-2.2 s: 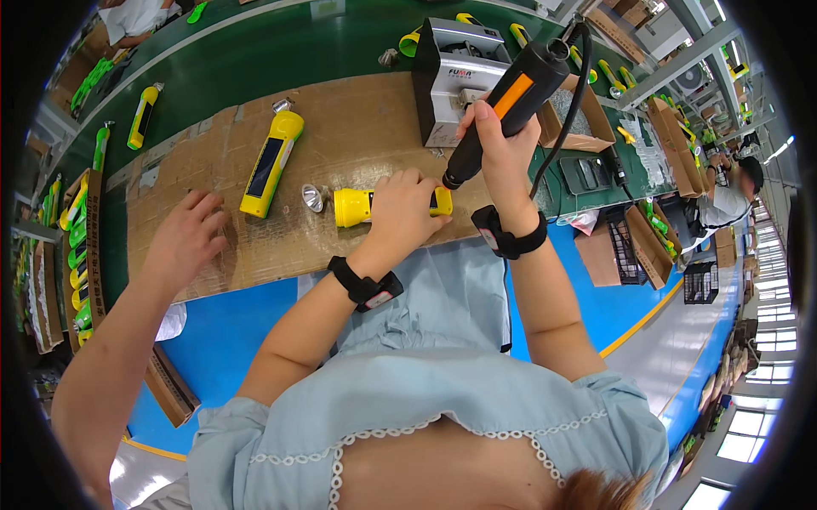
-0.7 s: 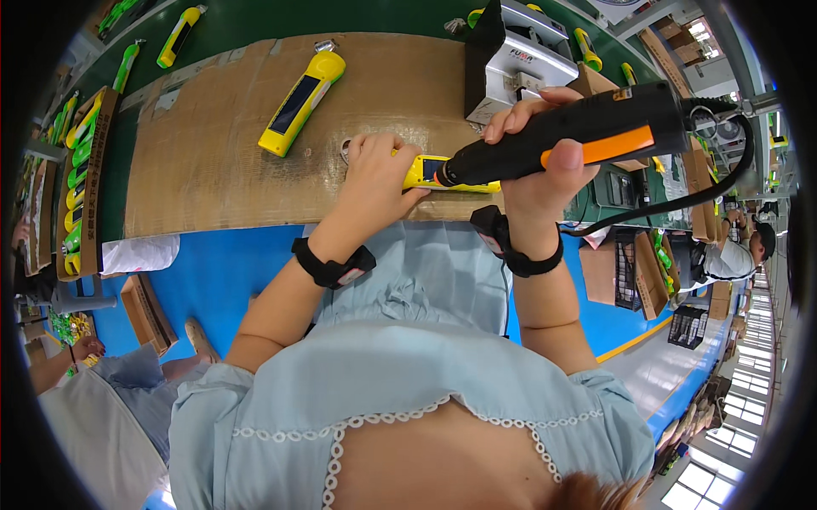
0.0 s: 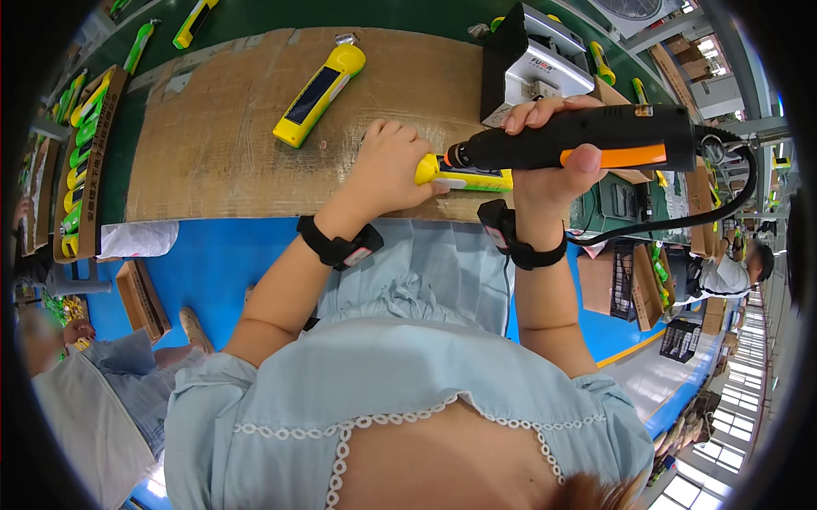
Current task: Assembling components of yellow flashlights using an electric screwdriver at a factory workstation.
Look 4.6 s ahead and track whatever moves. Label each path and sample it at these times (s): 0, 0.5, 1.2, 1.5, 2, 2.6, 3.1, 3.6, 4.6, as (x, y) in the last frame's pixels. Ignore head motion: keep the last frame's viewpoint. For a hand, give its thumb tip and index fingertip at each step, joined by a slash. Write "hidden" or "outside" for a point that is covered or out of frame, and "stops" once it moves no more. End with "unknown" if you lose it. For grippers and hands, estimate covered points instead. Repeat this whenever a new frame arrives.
black and orange electric screwdriver: (572, 140) (567, 147) (565, 149) (559, 136) (530, 148) (610, 124) (654, 78) (626, 74) (565, 115)
yellow and green solar flashlight: (443, 172) (443, 172) (442, 170) (443, 183) (452, 179) (449, 179) (448, 183) stops
left hand: (437, 188)/(430, 156) (442, 186)/(422, 156) (441, 185)/(420, 158) (444, 202)/(439, 165) (441, 203)/(433, 166) (419, 201)/(424, 161) (409, 206)/(429, 164) stops
right hand: (585, 152)/(569, 96) (592, 164)/(567, 104) (594, 169)/(567, 105) (537, 160)/(527, 109) (515, 163)/(518, 116) (642, 116)/(626, 87) (654, 53)/(648, 58) (625, 47)/(618, 55) (549, 104)/(543, 82)

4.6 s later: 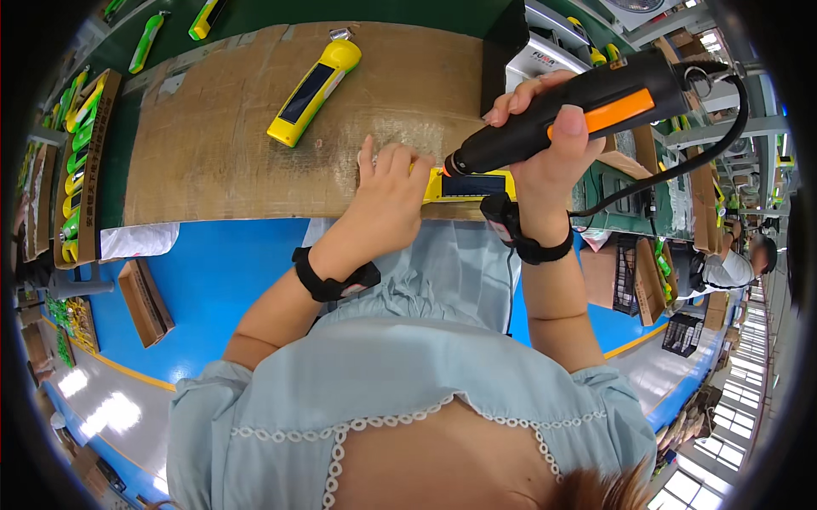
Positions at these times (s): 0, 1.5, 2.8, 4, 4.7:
black and orange electric screwdriver: (568, 115) (559, 127) (599, 154) (543, 94) (690, 142)
yellow and green solar flashlight: (449, 185) (447, 199) (461, 182) (463, 175) (493, 184)
left hand: (410, 202)/(431, 160) (424, 217)/(436, 192) (432, 161)/(425, 163) (414, 173)/(421, 161) (409, 175)/(417, 159)
right hand: (551, 103)/(544, 79) (596, 137)/(534, 93) (615, 167)/(591, 116) (492, 106)/(488, 80) (708, 148)/(679, 102)

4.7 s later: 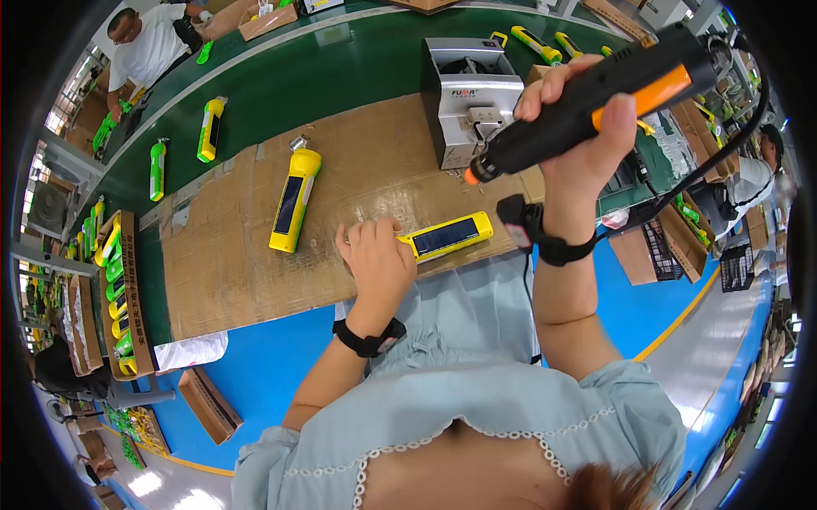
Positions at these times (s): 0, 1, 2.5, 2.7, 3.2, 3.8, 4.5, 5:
black and orange electric screwdriver: (590, 106) (590, 170) (568, 188) (567, 191) (556, 185) (557, 154) (552, 168) (523, 173)
yellow and green solar flashlight: (430, 241) (390, 224) (414, 57) stops
yellow and green solar flashlight: (294, 200) (294, 200) (411, 244) (412, 243) (410, 236) (408, 228) (407, 224) (412, 244)
left hand: (395, 245)/(396, 230) (383, 266)/(357, 238) (424, 262)/(398, 234) (423, 263)/(398, 235) unknown
right hand: (605, 100)/(565, 71) (586, 182)/(564, 152) (555, 209)/(538, 160) (555, 212)/(538, 161) (548, 201)/(528, 156) (555, 170)/(536, 120) (552, 173)/(543, 135) (496, 196)/(491, 161)

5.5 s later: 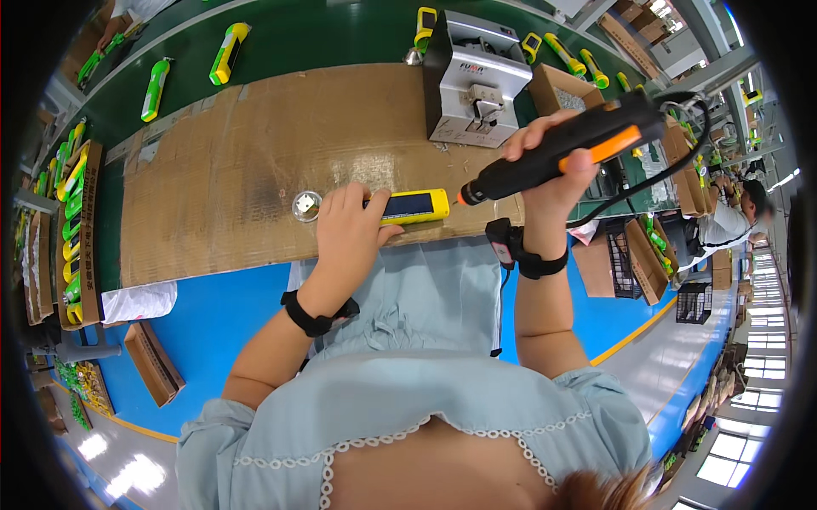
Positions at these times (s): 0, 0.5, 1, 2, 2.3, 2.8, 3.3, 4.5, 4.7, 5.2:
black and orange electric screwdriver: (564, 148) (559, 52) (568, 131) (513, 141) (585, 146) (578, 63) (560, 132) (489, 166) (474, 165) (466, 163)
yellow and green solar flashlight: (389, 208) (387, 211) (387, 214) (391, 211) (393, 212) (385, 214) (387, 209) (375, 207) stops
left hand: (397, 231)/(387, 194) (438, 220)/(432, 193) (442, 223)/(438, 192) (446, 221)/(439, 190) (443, 222)/(440, 190) (439, 220)/(433, 188) (376, 227)/(366, 187) (366, 227)/(360, 194) stops
right hand: (577, 153)/(551, 119) (555, 21)/(556, 33) (577, 123)/(547, 101) (510, 148)/(499, 117) (615, 154)/(579, 106) (555, 38)/(569, 46) (603, 130)/(551, 94) (515, 188)/(475, 118) (487, 184)/(459, 121) (485, 176)/(454, 118)

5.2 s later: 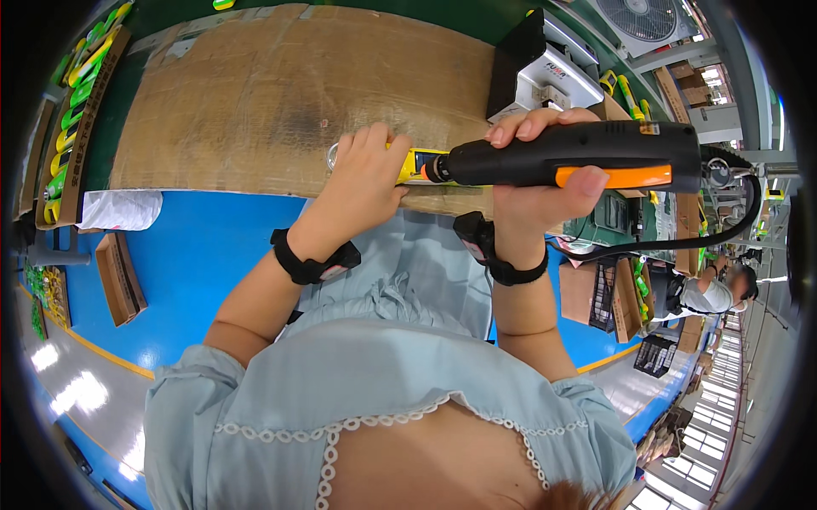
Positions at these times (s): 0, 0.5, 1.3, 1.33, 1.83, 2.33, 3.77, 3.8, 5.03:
black and orange electric screwdriver: (568, 157) (560, 144) (546, 136) (549, 139) (661, 100) (630, 99) (530, 97) (538, 95) (596, 179)
yellow and green solar flashlight: (416, 167) (415, 168) (422, 169) (423, 173) (459, 179) (469, 186) (442, 171) (441, 172) (506, 3)
left hand: (401, 186)/(413, 147) (399, 187)/(413, 148) (400, 189)/(408, 149) (399, 191)/(407, 152) (397, 196)/(407, 158) (388, 197)/(403, 158) (385, 190)/(401, 154) (384, 190)/(400, 155) outside
right hand: (595, 176)/(560, 112) (575, 153)/(547, 108) (507, 145)/(514, 117) (523, 150)/(525, 118) (654, 69)/(653, 81) (628, 72)/(618, 79) (487, 108)/(485, 76) (507, 107)/(503, 73) (565, 176)/(580, 155)

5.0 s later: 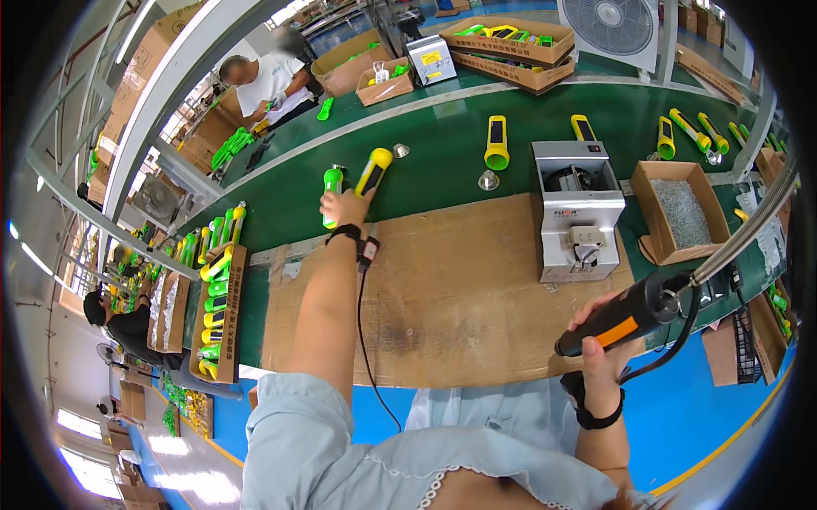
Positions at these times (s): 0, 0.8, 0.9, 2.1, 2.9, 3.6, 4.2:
black and orange electric screwdriver: (619, 319) (630, 314) (634, 313) (643, 197) (622, 328) (593, 317) (671, 226)
yellow and green solar flashlight: (370, 176) (395, 289) stops
yellow and green solar flashlight: (332, 194) (418, 292) (419, 291) (481, 343) (485, 347) stops
left hand: (374, 190)/(350, 196) (397, 311)/(403, 305) (394, 309)/(399, 304) (463, 370)/(466, 336) (528, 353)/(513, 331) stops
right hand: (575, 342)/(605, 294) (583, 329)/(610, 294) (591, 328)/(615, 290) (622, 173)/(632, 175) (614, 346)/(604, 287) (559, 336)/(567, 302) (655, 205)/(661, 194)

